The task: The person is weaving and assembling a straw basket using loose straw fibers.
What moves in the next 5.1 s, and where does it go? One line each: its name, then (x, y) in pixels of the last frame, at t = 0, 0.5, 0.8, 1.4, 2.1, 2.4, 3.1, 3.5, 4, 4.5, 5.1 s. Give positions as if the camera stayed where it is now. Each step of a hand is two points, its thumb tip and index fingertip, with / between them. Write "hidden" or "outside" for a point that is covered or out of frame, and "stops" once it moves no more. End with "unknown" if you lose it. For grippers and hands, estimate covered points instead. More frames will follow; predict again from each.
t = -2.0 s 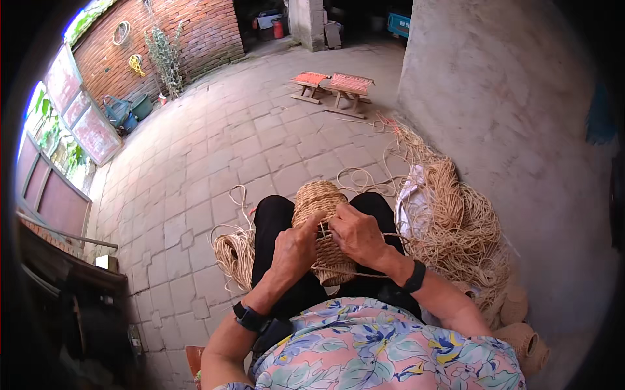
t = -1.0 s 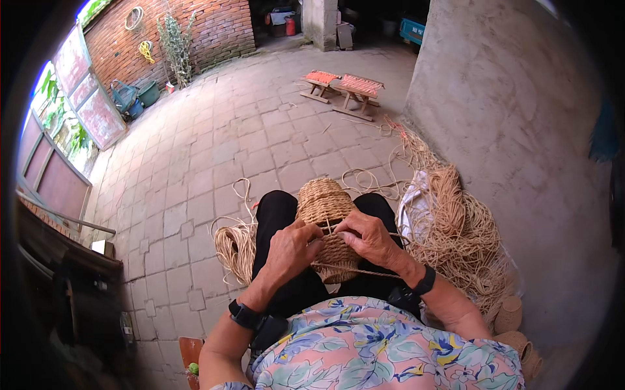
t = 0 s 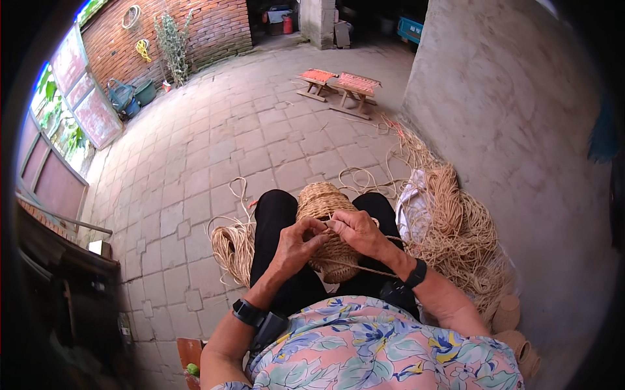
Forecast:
twisted straw weaving cord: (359, 267) (360, 267) (361, 268) (361, 268) (362, 268) (359, 268) (362, 268) (362, 268) (362, 268) (363, 269) (371, 275)
left hand: (325, 235)/(323, 232) (324, 235)/(322, 233) (326, 236)/(323, 233) (324, 235)/(321, 231) (322, 234)/(321, 232) (295, 227)/(296, 230) (305, 227)/(310, 230) (309, 226)/(313, 232) (314, 229)/(315, 229) (319, 229)/(317, 227) (323, 236)/(322, 235)
right hand: (332, 225)/(338, 229) (333, 222)/(341, 232) (335, 224)/(340, 231) (334, 231)/(335, 230) (332, 234)/(335, 228) (326, 218)/(326, 213) (328, 221)/(326, 218) (324, 229)/(320, 224) (324, 229)/(325, 227) (329, 229)/(329, 223) (328, 232)/(330, 225)

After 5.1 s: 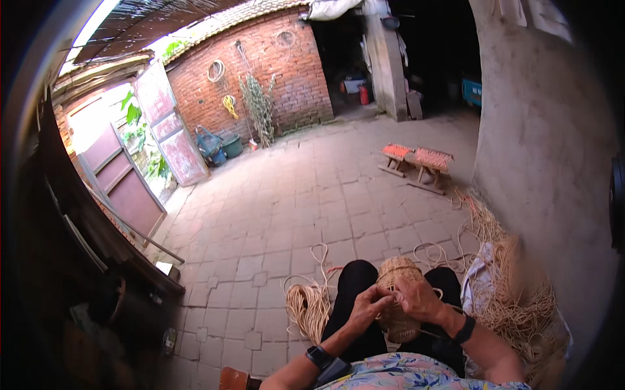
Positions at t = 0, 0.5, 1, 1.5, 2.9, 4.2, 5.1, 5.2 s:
twisted straw weaving cord: (426, 332) (422, 327) (425, 330) (422, 327) (421, 326) (422, 327) (435, 286) (435, 286)
right hand: (396, 294)/(398, 288) (391, 280)/(396, 287) (398, 296)/(398, 291) (397, 289)/(402, 296) (397, 294)/(394, 294) stops

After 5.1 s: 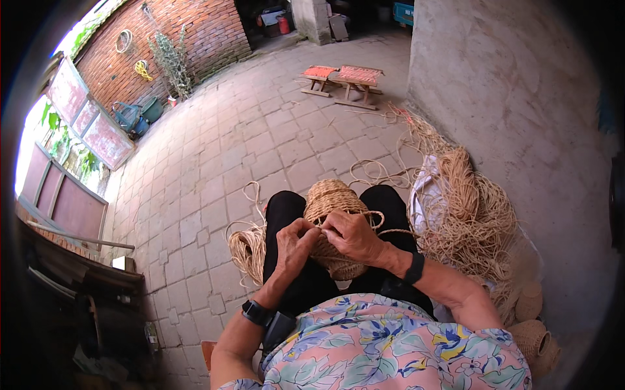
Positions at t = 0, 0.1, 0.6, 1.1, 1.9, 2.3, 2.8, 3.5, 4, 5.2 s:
twisted straw weaving cord: (376, 214) (376, 214) (372, 265) (372, 265) (370, 265) (372, 264) (373, 264) (377, 264) (379, 266) (403, 226)
left hand: (317, 232)/(315, 233) (316, 231)/(315, 234) (317, 235)/(317, 235) (311, 233)/(316, 235) (316, 236)/(318, 238) (328, 237)/(329, 233) (313, 232)/(313, 234) (303, 219)/(306, 215) (332, 221)/(336, 216) (305, 222)/(306, 219)
right hand: (328, 232)/(330, 227) (330, 233)/(331, 229) (332, 228)/(328, 224) (332, 232)/(328, 228) (334, 234)/(327, 228) (341, 226)/(336, 224) (349, 219)/(341, 211) (371, 221)/(373, 217) (369, 223)/(373, 220) (420, 225)/(421, 220)

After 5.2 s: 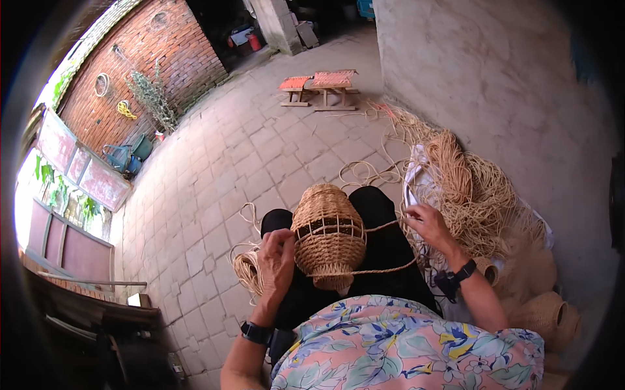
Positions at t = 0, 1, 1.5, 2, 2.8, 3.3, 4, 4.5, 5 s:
woven straw basket: (328, 235) (328, 235) (329, 235) (330, 239) (331, 237) (314, 203) (323, 220) stops
twisted straw weaving cord: (389, 224) (374, 275) (384, 274) (375, 224) (364, 234) (350, 195) (389, 209) (386, 220) (380, 225)
left hand: (290, 238)/(291, 235) (301, 251)/(306, 245) (331, 232)/(335, 228) (294, 243)/(299, 247) (322, 234)/(327, 228) (316, 229)/(313, 225) (314, 239)/(313, 231) (326, 233)/(327, 228) (327, 236)/(332, 229)
right hand: (409, 219)/(409, 215) (365, 238)/(368, 235) (362, 241)/(366, 237) (375, 250)/(372, 249) (373, 228)/(375, 232) (336, 214)/(343, 210) (359, 223)/(365, 222) (420, 207)/(428, 207) (359, 219)/(360, 217)

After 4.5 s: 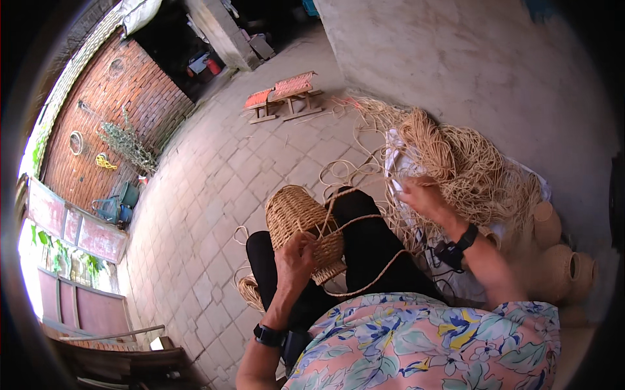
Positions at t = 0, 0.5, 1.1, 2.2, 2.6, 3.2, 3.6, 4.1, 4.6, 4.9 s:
twisted straw weaving cord: (369, 216) (362, 224) (361, 213) (353, 258) (359, 257) (362, 224) (355, 255) (348, 225) (350, 231) (347, 239)
left hand: (310, 243)/(310, 238) (312, 246)/(315, 238) (312, 246)/(308, 240) (296, 263)/(290, 258) (296, 266)/(293, 262) (295, 264)/(290, 258) (310, 269)/(313, 262) (181, 276)/(180, 271) (184, 296)/(186, 299) (207, 268)/(205, 269)
right hand: (400, 195)/(408, 193) (340, 222)/(341, 220) (338, 226)/(344, 223) (344, 245)/(347, 237) (408, 225)/(408, 230) (406, 190)/(410, 192) (343, 234)/(346, 226) (393, 197)/(395, 202) (364, 214)/(364, 205) (358, 232)/(367, 227)

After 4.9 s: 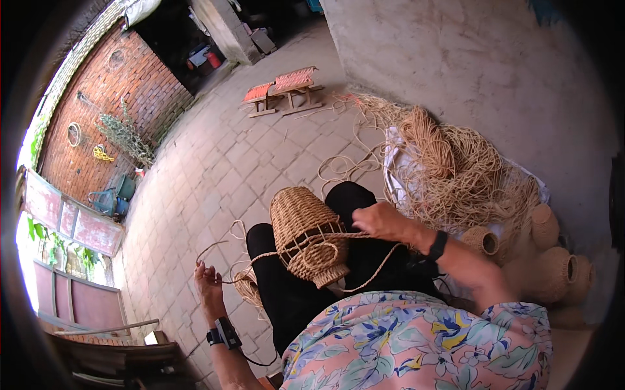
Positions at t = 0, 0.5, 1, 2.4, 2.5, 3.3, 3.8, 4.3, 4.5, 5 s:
twisted straw weaving cord: (344, 235) (333, 235) (369, 221) (329, 219) (343, 224) (347, 225) (340, 205) (338, 245) (342, 200) (325, 226)
left hand: (201, 263)/(199, 264) (216, 260)/(215, 259) (214, 275)/(213, 272) (294, 254)/(298, 243) (296, 253)/(300, 242) (322, 246)/(324, 244) (323, 258)/(324, 247) (302, 259)/(308, 250) (296, 261)/(300, 251) (297, 255)/(302, 252)
right hand: (356, 228)/(365, 222) (343, 234)/(348, 232) (452, 177)/(453, 177) (345, 225)/(351, 221) (356, 209)/(362, 207) (346, 210)/(344, 210) (337, 232)/(341, 228) (331, 224)/(336, 228) (369, 170)/(369, 171) (333, 219)/(334, 219)

